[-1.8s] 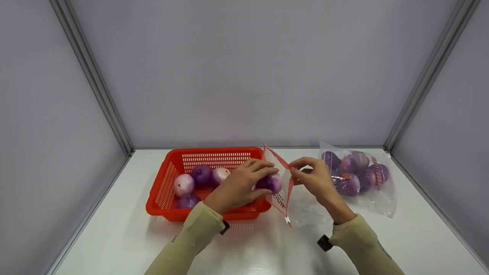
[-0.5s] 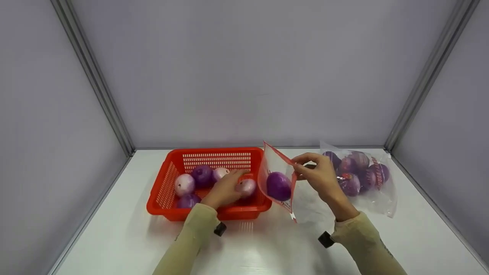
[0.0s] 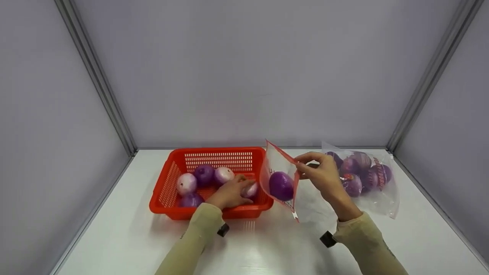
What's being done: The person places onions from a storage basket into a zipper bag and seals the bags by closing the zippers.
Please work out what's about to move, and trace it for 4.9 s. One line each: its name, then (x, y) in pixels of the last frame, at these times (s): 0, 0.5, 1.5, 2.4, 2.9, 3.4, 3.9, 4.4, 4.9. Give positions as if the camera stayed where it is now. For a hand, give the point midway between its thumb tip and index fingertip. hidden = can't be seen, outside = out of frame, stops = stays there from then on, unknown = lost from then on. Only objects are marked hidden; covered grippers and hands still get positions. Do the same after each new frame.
purple onion: (281, 186) (282, 187) (283, 190) (282, 190) (282, 193) (284, 195) (294, 198) (305, 199) (305, 199)
purple and white onion: (248, 189) (245, 195) (244, 179) (264, 167) (274, 170) (272, 178) (289, 194) stops
left hand: (255, 189) (253, 192) (253, 175) (268, 166) (278, 173) (279, 174) (257, 164) (201, 170) (197, 176)

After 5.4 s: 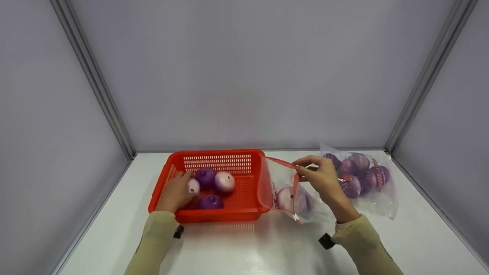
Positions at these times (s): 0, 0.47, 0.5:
pale pink onion: (189, 187) (202, 173) (205, 172)
left hand: (199, 183) (210, 168) (212, 166)

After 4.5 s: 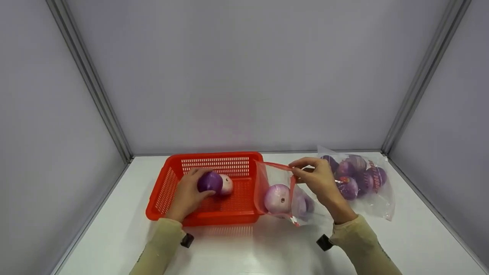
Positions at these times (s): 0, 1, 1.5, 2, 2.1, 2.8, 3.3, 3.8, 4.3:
purple onion: (210, 183) (245, 181) (260, 184) (267, 186) (267, 186) (271, 183) stops
left hand: (216, 180) (247, 179) (263, 184) (268, 185) (269, 185) (270, 184) (268, 186) (249, 175) (229, 179)

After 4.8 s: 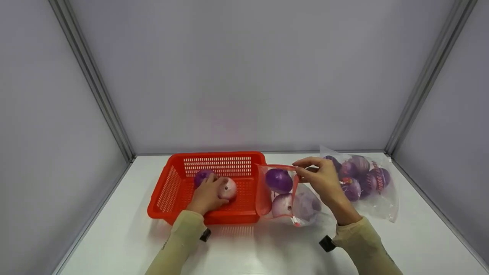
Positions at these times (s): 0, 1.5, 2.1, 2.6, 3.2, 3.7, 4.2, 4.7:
pale pink onion: (226, 189) (228, 170) (247, 177) (260, 181) (268, 184) (274, 185) hidden hidden
left hand: (230, 188) (235, 167) (253, 177) (264, 181) (270, 183) (274, 185) (270, 186) (234, 167)

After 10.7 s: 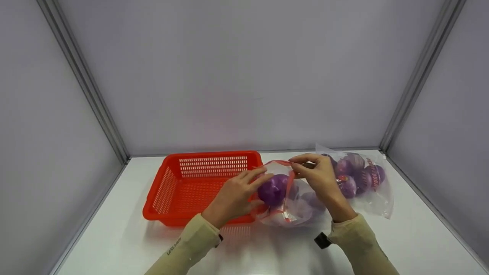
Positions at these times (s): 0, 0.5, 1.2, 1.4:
left hand: (270, 188) (263, 187) (254, 191) (255, 186)

